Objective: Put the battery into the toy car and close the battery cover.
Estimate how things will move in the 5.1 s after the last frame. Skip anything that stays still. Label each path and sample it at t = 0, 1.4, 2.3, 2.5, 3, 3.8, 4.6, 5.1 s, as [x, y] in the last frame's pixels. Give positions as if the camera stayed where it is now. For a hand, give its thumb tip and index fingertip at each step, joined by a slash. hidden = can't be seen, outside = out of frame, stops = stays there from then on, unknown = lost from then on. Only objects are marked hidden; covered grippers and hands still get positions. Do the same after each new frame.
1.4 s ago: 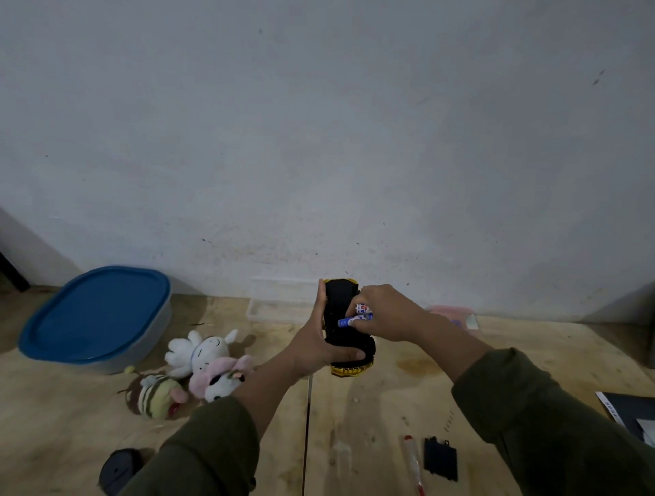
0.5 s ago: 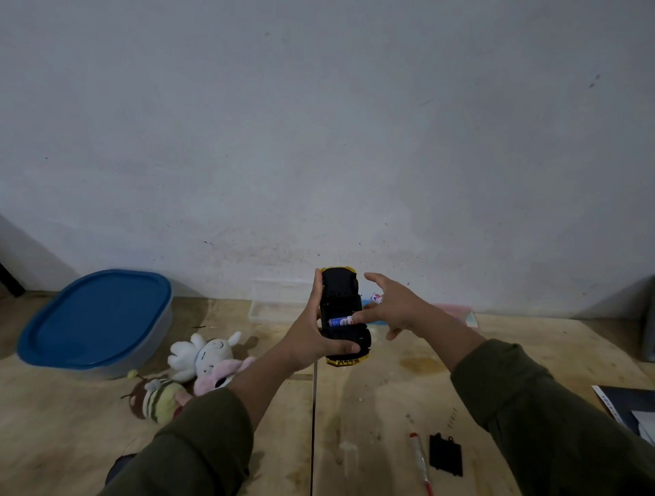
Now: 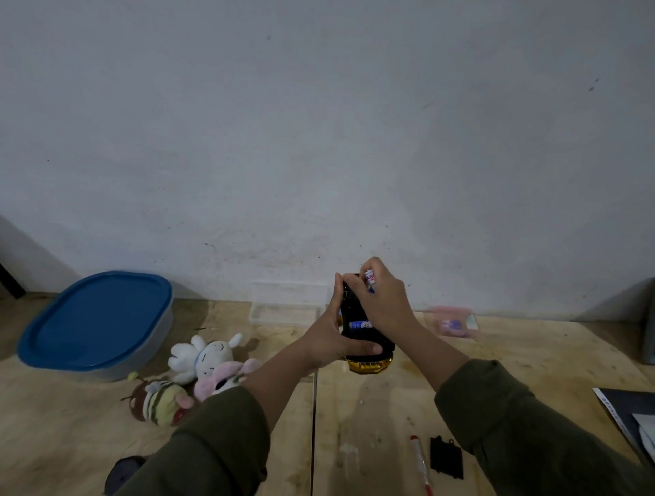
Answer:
gold toy car: [365, 325] [358, 321] [358, 313] [354, 310] [352, 306] [363, 310] [426, 385] [396, 405]
blue and white battery: [361, 324] hidden [351, 316] [354, 315] [352, 310] [362, 315] [426, 390] [396, 412]
blue and white battery: [369, 278] [350, 305] [352, 306] [352, 306] [350, 302] [361, 307] [426, 382] [395, 403]
blue and white battery: hidden [364, 302] hidden hidden [354, 283] [360, 298] [425, 373] [393, 394]
left hand: [377, 350]/[337, 275] [368, 350]/[331, 272] [369, 344]/[336, 267] [364, 342]/[331, 266] [363, 337]/[328, 263] [375, 342]/[340, 268] [439, 422]/[402, 337] [415, 440]/[371, 362]
right hand: [347, 270]/[359, 278] [343, 320]/[342, 303] [348, 312]/[337, 302] [361, 284]/[346, 277] [357, 277]/[362, 271] [367, 306]/[384, 258] [415, 388]/[429, 323] [438, 438]/[443, 371]

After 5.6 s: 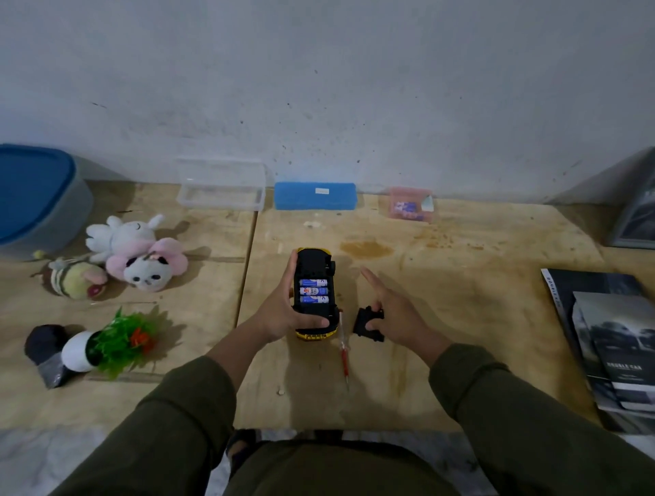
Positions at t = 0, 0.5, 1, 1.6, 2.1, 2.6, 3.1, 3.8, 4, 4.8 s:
gold toy car: [314, 292] [328, 287] [325, 281] [327, 258] [322, 265] [318, 280] [269, 308] [255, 311] [255, 310] [250, 302]
black battery cover: [368, 323] [329, 277] [325, 276] [327, 257] [321, 263] [318, 277] [271, 304] [256, 306] [257, 305] [251, 297]
red and clear screwdriver: [344, 348] [344, 348] [344, 348] [344, 348] [344, 348] [344, 348] [344, 350] [303, 258] [304, 257] [297, 247]
left hand: [327, 325]/[294, 253] [338, 320]/[308, 244] [340, 311]/[307, 235] [334, 262]/[303, 212] [326, 268]/[300, 217] [323, 285]/[298, 229] [273, 308]/[253, 254] [257, 312]/[241, 256] [258, 311]/[241, 254] [254, 302]/[237, 244]
right hand: [365, 325]/[360, 265] [333, 268]/[327, 215] [323, 266]/[309, 217] [322, 247]/[338, 182] [322, 248]/[344, 200] [322, 262]/[336, 213] [322, 317]/[334, 273] [311, 247]/[352, 208] [311, 247]/[350, 206] [305, 237]/[330, 196]

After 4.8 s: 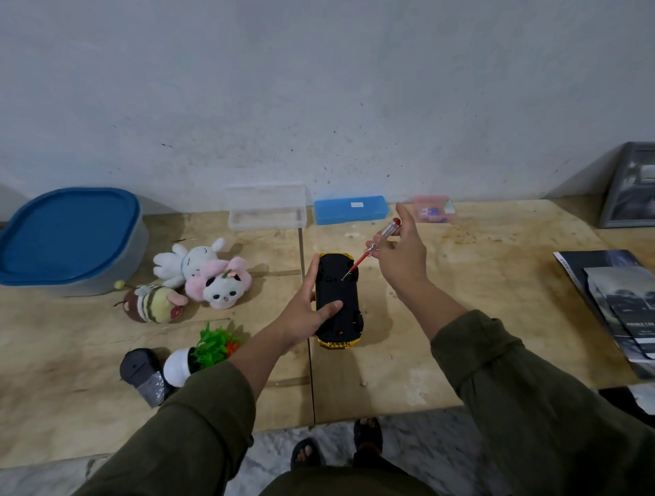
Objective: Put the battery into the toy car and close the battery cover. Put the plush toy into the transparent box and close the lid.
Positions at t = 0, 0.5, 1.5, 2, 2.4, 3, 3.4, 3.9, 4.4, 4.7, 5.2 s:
gold toy car: [338, 301] [342, 296] [341, 301] [348, 300] [361, 306] [374, 291] [400, 264] [367, 299] [363, 310] [357, 312] [357, 312]
black battery cover: [337, 297] [341, 291] [340, 294] [347, 294] [361, 299] [374, 286] hidden hidden hidden hidden hidden
red and clear screwdriver: [372, 248] [357, 237] [348, 238] [360, 236] [362, 243] [375, 257] [382, 264] [388, 271] [380, 280] [360, 243] [295, 207]
left hand: [344, 299]/[317, 252] [346, 293]/[318, 247] [348, 299]/[321, 247] [355, 299]/[328, 247] [368, 305]/[344, 252] [387, 294]/[343, 236] [410, 257]/[354, 224] [393, 306]/[328, 273] [392, 315]/[328, 287] [352, 286]/[291, 255] [242, 226]/[232, 175]
right hand: [380, 238]/[396, 202] [344, 234]/[348, 210] [343, 228]/[331, 215] [348, 233]/[361, 225] [352, 246]/[365, 234] [359, 257]/[373, 210] [383, 235]/[396, 192] [376, 278]/[368, 261] [369, 285]/[364, 273] [348, 250]/[346, 235] [250, 220]/[248, 203]

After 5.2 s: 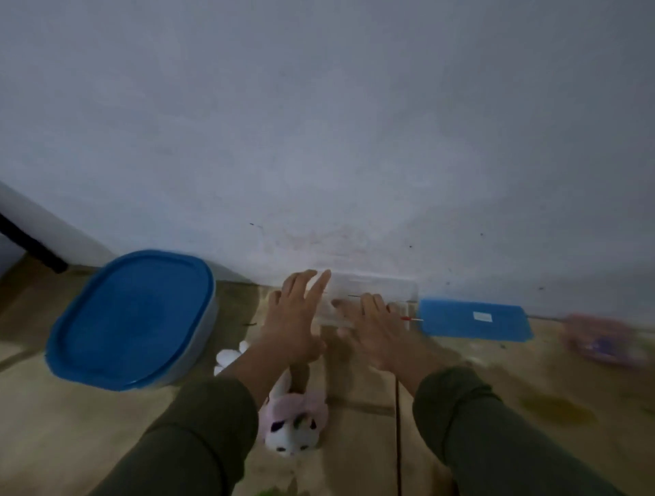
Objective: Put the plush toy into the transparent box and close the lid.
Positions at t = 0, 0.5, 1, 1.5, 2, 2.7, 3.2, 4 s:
red and clear screwdriver: [401, 318] [335, 313] hidden hidden hidden hidden hidden hidden
small clear hinged case: [366, 297] [352, 303] [361, 306] stops
blue box lid: [131, 319] [131, 319] [131, 319] [131, 319] [131, 319] [124, 317] [66, 315] outside
left hand: [327, 333]/[326, 265] [330, 320]/[327, 266] [337, 328]/[335, 298] [327, 326]/[324, 296] [146, 401]/[126, 330] [113, 369]/[122, 313] [69, 392]/[70, 313] outside
right hand: [338, 327]/[338, 297] [344, 315]/[351, 288] [358, 347]/[373, 329] [358, 331]/[370, 294] [183, 384]/[183, 326] [152, 406]/[149, 368] [94, 382]/[81, 372] outside

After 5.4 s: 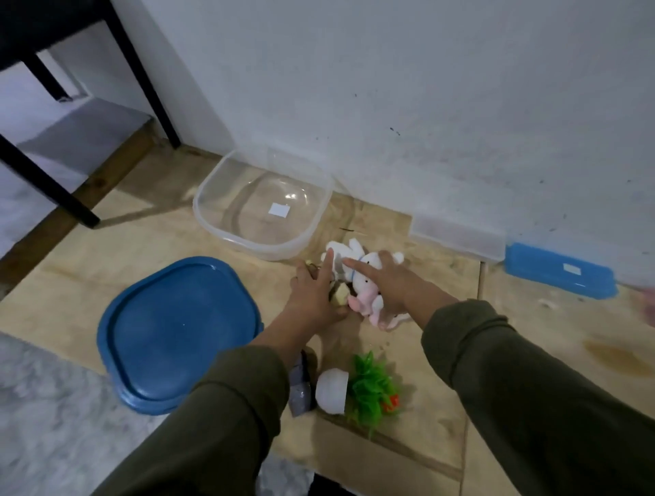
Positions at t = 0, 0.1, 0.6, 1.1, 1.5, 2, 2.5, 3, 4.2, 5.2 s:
blue box lid: [178, 333] [178, 333] [178, 333] [178, 333] [178, 333] [178, 333] [178, 333] [178, 333] [178, 333] [157, 344]
striped bee plush: [333, 289] [334, 290] [354, 225] [251, 186] [255, 192] [246, 187] stops
white and pink plush toys: [368, 283] [369, 284] [386, 224] [279, 192] [284, 196] [290, 195] stops
dark gray toy: [300, 387] [300, 387] [300, 387] [300, 387] [300, 387] [300, 387] [303, 395] [302, 378] [207, 205] [168, 229]
small artificial potted plant: [357, 391] [357, 391] [357, 391] [357, 391] [357, 391] [357, 391] [346, 391] [343, 368] [246, 213] [226, 246]
left hand: [352, 306]/[327, 246] [354, 307]/[331, 246] [363, 254]/[351, 162] [253, 209]/[247, 137] [254, 208]/[251, 155] [283, 224]/[278, 163] [291, 405]/[324, 330] [300, 395]/[309, 339] [227, 209]/[252, 194] [121, 313]/[117, 303]
right hand: [378, 316]/[335, 274] [380, 315]/[341, 273] [391, 255]/[369, 205] [279, 219]/[265, 177] [278, 223]/[275, 179] [306, 258]/[314, 187] [334, 434]/[337, 343] [341, 408]/[335, 327] [243, 213]/[257, 198] [175, 368]/[208, 319]

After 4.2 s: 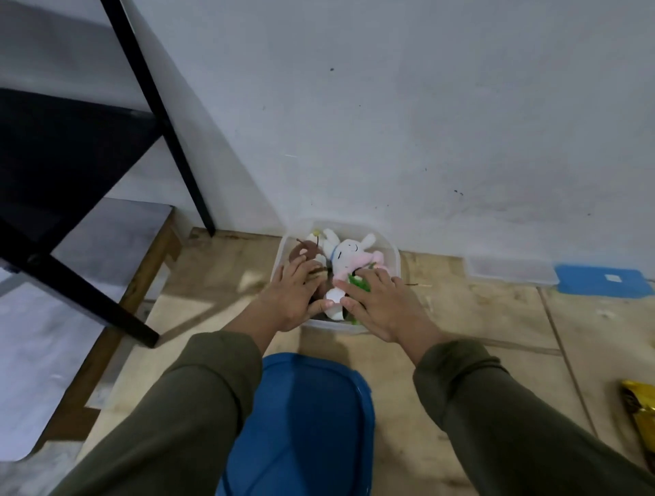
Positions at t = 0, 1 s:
blue box lid: [302, 428] [307, 467]
dark gray toy: [315, 301] [309, 341]
small artificial potted plant: [346, 297] [372, 344]
left hand: [337, 299]/[325, 271] [258, 446]/[233, 433]
right hand: [345, 298]/[338, 276] [348, 495]/[352, 424]

